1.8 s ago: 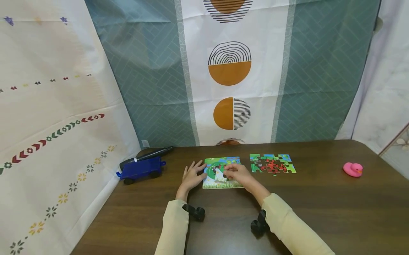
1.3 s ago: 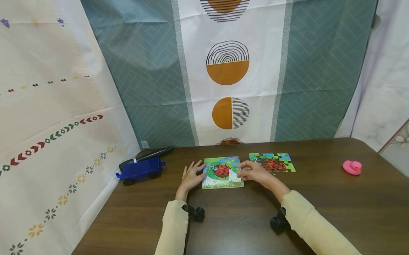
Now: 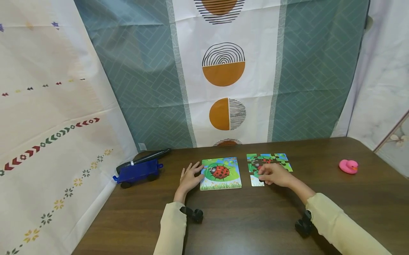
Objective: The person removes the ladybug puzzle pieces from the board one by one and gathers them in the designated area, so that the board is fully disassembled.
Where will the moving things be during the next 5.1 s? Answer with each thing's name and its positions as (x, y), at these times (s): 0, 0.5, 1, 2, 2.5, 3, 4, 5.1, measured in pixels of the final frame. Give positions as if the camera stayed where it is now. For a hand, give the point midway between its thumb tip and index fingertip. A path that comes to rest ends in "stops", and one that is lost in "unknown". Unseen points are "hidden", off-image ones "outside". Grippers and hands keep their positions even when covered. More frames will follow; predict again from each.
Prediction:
right hand: (257, 178) (258, 179) (257, 178) (257, 177) (245, 174) (223, 178) (220, 183) (221, 181)

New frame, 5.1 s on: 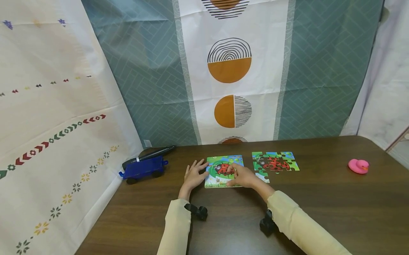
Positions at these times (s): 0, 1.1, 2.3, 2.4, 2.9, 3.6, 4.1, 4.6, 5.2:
grass-patterned edge puzzle piece: (224, 183) (225, 181) (275, 174) (277, 174) (282, 179) stops
right hand: (226, 180) (226, 176) (275, 167) (277, 168) (281, 172) (281, 175) (280, 177) stops

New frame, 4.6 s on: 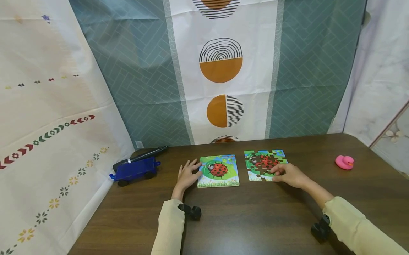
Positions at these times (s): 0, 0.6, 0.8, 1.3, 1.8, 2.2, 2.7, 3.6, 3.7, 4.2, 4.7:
green and white corner puzzle piece: (233, 180) (233, 180) (233, 180) (233, 180) (233, 180) (233, 180) (232, 181) (232, 180) (232, 179) (241, 167) (269, 163)
right hand: (270, 177) (270, 176) (270, 175) (255, 175) (238, 176) (230, 178) (229, 180) (229, 176) (229, 175) (241, 164) (268, 159)

